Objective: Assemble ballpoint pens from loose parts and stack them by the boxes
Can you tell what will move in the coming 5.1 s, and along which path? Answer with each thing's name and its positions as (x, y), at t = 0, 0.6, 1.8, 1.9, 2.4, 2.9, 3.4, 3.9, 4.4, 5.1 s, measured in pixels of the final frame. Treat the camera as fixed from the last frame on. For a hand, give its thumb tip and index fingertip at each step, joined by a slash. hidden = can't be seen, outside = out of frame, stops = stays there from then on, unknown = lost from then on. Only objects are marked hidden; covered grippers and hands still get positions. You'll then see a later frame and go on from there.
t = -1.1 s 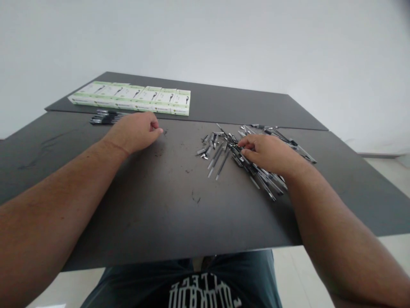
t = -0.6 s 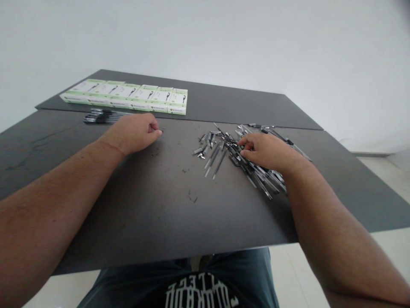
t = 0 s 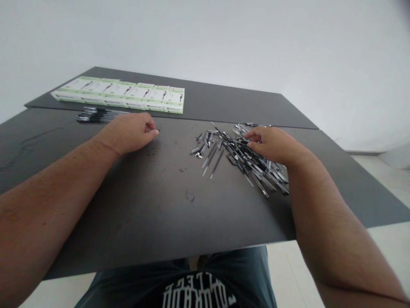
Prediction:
clear pen barrel with black grip: hidden hidden hidden hidden (246, 139) (250, 135) (231, 149) (225, 157) (220, 163) (221, 164)
thin ink refill: hidden hidden hidden hidden hidden (227, 131) (195, 139) (195, 143) stops
left hand: (156, 133)/(152, 130) (158, 135)/(155, 133) (161, 137)/(155, 134) (165, 137)/(156, 135) (160, 138)/(157, 136) (165, 136)/(163, 138) (200, 151)/(199, 149) (203, 145)/(197, 143) (199, 140)/(192, 140) (198, 135)/(191, 142)
right hand: (251, 144)/(244, 139) (256, 142)/(248, 138) (242, 143)/(243, 145) (240, 144)/(242, 146) (242, 142)/(244, 147) (242, 137)/(245, 142) (220, 152)/(220, 153) (213, 160)/(215, 160) (210, 167)/(212, 167) (210, 170)/(211, 169)

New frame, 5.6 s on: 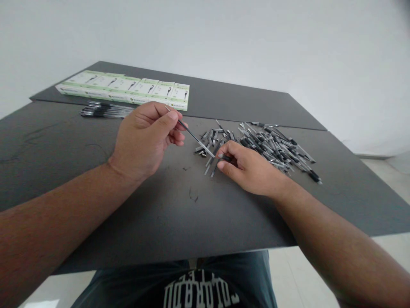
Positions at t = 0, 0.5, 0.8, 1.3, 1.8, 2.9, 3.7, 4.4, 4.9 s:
clear pen barrel with black grip: (227, 158) (227, 156) (227, 157) (225, 156) (226, 156) (218, 159) stops
thin ink refill: (191, 133) (193, 132) (194, 132) (195, 133) (196, 135) (202, 156) (204, 160) hidden hidden
left hand: (185, 111)/(178, 121) (185, 109)/(177, 119) (186, 112)/(178, 120) (183, 111)/(177, 121) (186, 120)/(183, 125) (199, 159)/(198, 156) (198, 161)/(198, 162) stops
right hand: (219, 165)/(219, 161) (221, 159)/(219, 165) (220, 159)/(218, 165) (219, 160)/(218, 166) (219, 158)/(216, 164) (220, 163)/(214, 164) (216, 165)/(208, 164) (218, 165)/(214, 166) (220, 162)/(216, 165)

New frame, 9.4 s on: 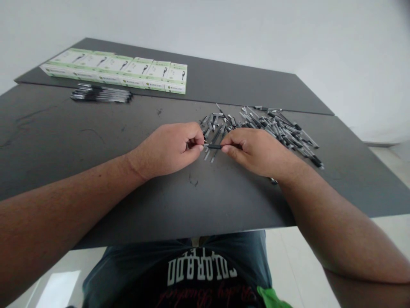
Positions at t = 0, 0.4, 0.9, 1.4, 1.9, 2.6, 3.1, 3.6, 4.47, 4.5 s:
left hand: (198, 147)/(197, 148) (198, 148)/(198, 148) (199, 148)/(199, 149) (198, 148)/(200, 149) (199, 149)/(199, 150) (199, 150)/(199, 151) (199, 149)/(200, 151) (199, 150)/(200, 150) (199, 146)/(203, 140) (198, 144)/(203, 137)

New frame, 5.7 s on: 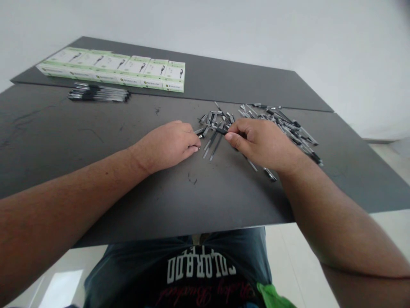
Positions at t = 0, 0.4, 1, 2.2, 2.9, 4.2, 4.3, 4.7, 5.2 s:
clear pen barrel with black grip: (223, 132) (222, 133) (222, 135) (222, 137) (221, 138) stops
left hand: (196, 148)/(198, 150) (187, 147)/(186, 151) (180, 149)/(178, 153) (175, 146)/(171, 151) (173, 147)/(170, 151) (170, 146)/(169, 150) (169, 146)/(166, 150) stops

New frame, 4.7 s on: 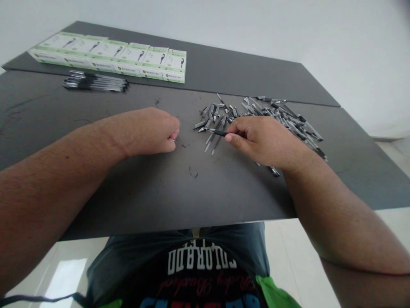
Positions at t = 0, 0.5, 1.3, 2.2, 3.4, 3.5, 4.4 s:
small silver pen tip cone: (172, 140) (175, 139) (174, 142) (172, 139) (192, 124) (192, 122) (205, 132)
left hand: (167, 142)/(165, 143) (167, 141)/(168, 142) (164, 143)/(168, 143) (162, 140)/(172, 139) (190, 130)/(190, 120) (192, 128)/(190, 118) (201, 138)/(199, 131)

